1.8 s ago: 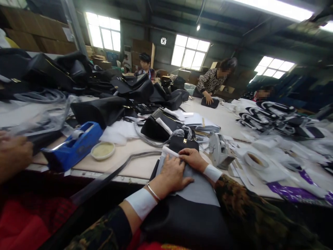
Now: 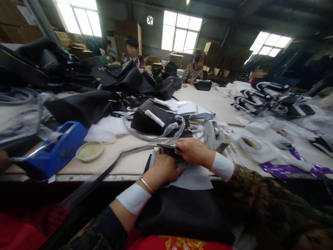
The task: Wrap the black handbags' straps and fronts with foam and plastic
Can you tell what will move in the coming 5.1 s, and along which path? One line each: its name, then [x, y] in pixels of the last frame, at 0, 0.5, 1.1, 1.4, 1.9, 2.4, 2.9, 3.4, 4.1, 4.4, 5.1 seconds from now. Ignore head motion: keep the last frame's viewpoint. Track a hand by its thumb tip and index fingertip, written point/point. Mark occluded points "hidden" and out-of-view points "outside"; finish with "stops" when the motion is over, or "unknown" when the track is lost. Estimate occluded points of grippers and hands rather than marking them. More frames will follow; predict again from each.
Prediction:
black handbag with buckle flap: [180, 194] [181, 195] [180, 199] [182, 199] [184, 198] stops
thin white wrapping sheet: [187, 176] [178, 180] [172, 183] [174, 182] [174, 183] [175, 181] [175, 181] [174, 181] [174, 180] stops
left hand: [185, 167]/[179, 153] [168, 175]/[163, 157] [162, 190]/[166, 183] [166, 189]/[172, 181] [166, 191]/[175, 188] [166, 190]/[176, 184] [167, 189]/[177, 185] [166, 187]/[177, 184] [164, 188]/[171, 189] [164, 188]/[169, 190] [166, 185]/[175, 183]
right hand: [178, 150]/[178, 151] [180, 168]/[180, 169] [181, 169]/[183, 176] [182, 168]/[186, 174] [185, 172]/[187, 177] [187, 172]/[186, 175] [187, 172]/[186, 177] [185, 171]/[185, 175] [185, 167]/[188, 172] [186, 166]/[188, 170] [184, 177]/[182, 177]

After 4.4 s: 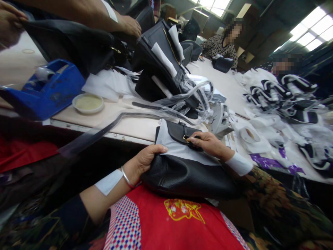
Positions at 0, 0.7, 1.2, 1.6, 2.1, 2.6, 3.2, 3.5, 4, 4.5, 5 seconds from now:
black handbag with buckle flap: [185, 163] [184, 164] [184, 163] [183, 163] [183, 163] [182, 164] [182, 165] [179, 166] [184, 167] [196, 179] [227, 124]
thin white wrapping sheet: [176, 148] [174, 148] [176, 147] [175, 147] [175, 149] [175, 150] [174, 149] [172, 152] [184, 156] [203, 171] [268, 101]
left hand: [166, 153]/[170, 156] [169, 151]/[178, 151] [168, 149]/[174, 150] [168, 149]/[173, 148] [167, 151]/[173, 147] [165, 146]/[166, 143] [166, 146]/[165, 143] [171, 148]/[171, 140] [168, 159]/[171, 158] [198, 170]/[196, 162] [255, 101]/[232, 84]
right hand: [190, 139]/[189, 144] [186, 148]/[183, 148] [192, 139]/[189, 143] [193, 139]/[190, 145] [190, 142]/[188, 149] [188, 145]/[184, 149] [192, 142]/[190, 149] [182, 166]/[178, 148] [206, 150]/[205, 145] [219, 165]/[214, 162] [276, 129]/[247, 118]

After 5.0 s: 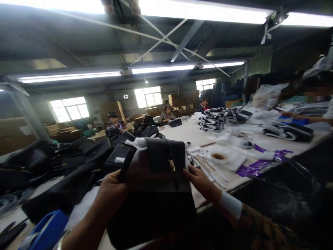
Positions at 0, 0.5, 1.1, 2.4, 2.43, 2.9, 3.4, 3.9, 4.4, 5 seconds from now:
black handbag with buckle flap: [153, 191] [159, 138] [159, 140] [172, 242] [171, 242] [173, 242] [172, 239] [173, 241] [171, 240] [167, 245]
thin white wrapping sheet: [151, 175] [158, 127] [157, 132] [158, 226] [158, 227] [165, 213] [165, 213] [174, 220] [164, 224] [156, 228]
left hand: [145, 180]/[139, 175] [151, 132]/[149, 132] [149, 137]/[150, 141] [153, 223]/[153, 203] [158, 224]/[160, 203] [165, 195]/[165, 198] [162, 187]/[161, 191] [166, 213]/[166, 202] [159, 241]/[160, 233] [142, 236]/[141, 231]
right hand: [183, 171]/[177, 168] [188, 153]/[186, 143] [168, 125]/[164, 123] [170, 214]/[173, 220] [169, 214]/[173, 219] [192, 179]/[192, 177] [188, 179]/[187, 174] [169, 201]/[166, 197] [168, 209]/[169, 212] [166, 207]/[172, 214]

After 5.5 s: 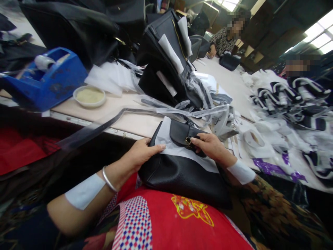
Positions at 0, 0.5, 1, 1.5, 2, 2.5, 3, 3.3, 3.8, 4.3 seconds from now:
thin white wrapping sheet: [177, 149] [172, 147] [175, 149] [176, 147] [176, 148] [176, 148] [169, 146] [170, 147] [170, 145] [174, 147]
left hand: [167, 145]/[162, 144] [169, 147]/[169, 145] [170, 147]/[168, 145] [168, 145]/[167, 143] [170, 145]/[168, 143] [169, 145]/[169, 143] [168, 147]/[167, 144] [169, 146]/[167, 145] [168, 145]/[168, 141] [168, 144]/[167, 142]
right hand: [190, 139]/[194, 146] [186, 142]/[193, 150] [191, 146]/[187, 143] [194, 140]/[192, 146] [196, 139]/[193, 144] [195, 137]/[195, 145] [187, 150]/[185, 152] [187, 156]/[181, 154] [187, 153]/[183, 151] [196, 149]/[190, 146]

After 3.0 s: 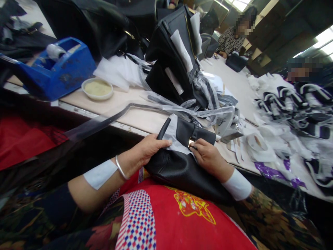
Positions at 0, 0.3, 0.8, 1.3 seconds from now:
right hand: [191, 148]/[189, 150] [191, 154]/[185, 152] [191, 151]/[187, 149] [201, 147]/[195, 144]

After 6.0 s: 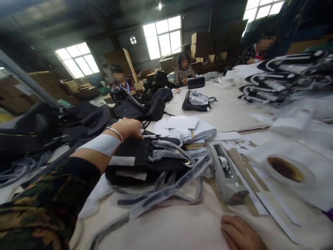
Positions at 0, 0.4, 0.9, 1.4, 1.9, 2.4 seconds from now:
black handbag with gold zipper: [142, 153] [126, 161] outside outside outside outside
left hand: [144, 138]/[142, 131] [123, 128]/[116, 122] [99, 214]/[90, 213] outside outside outside

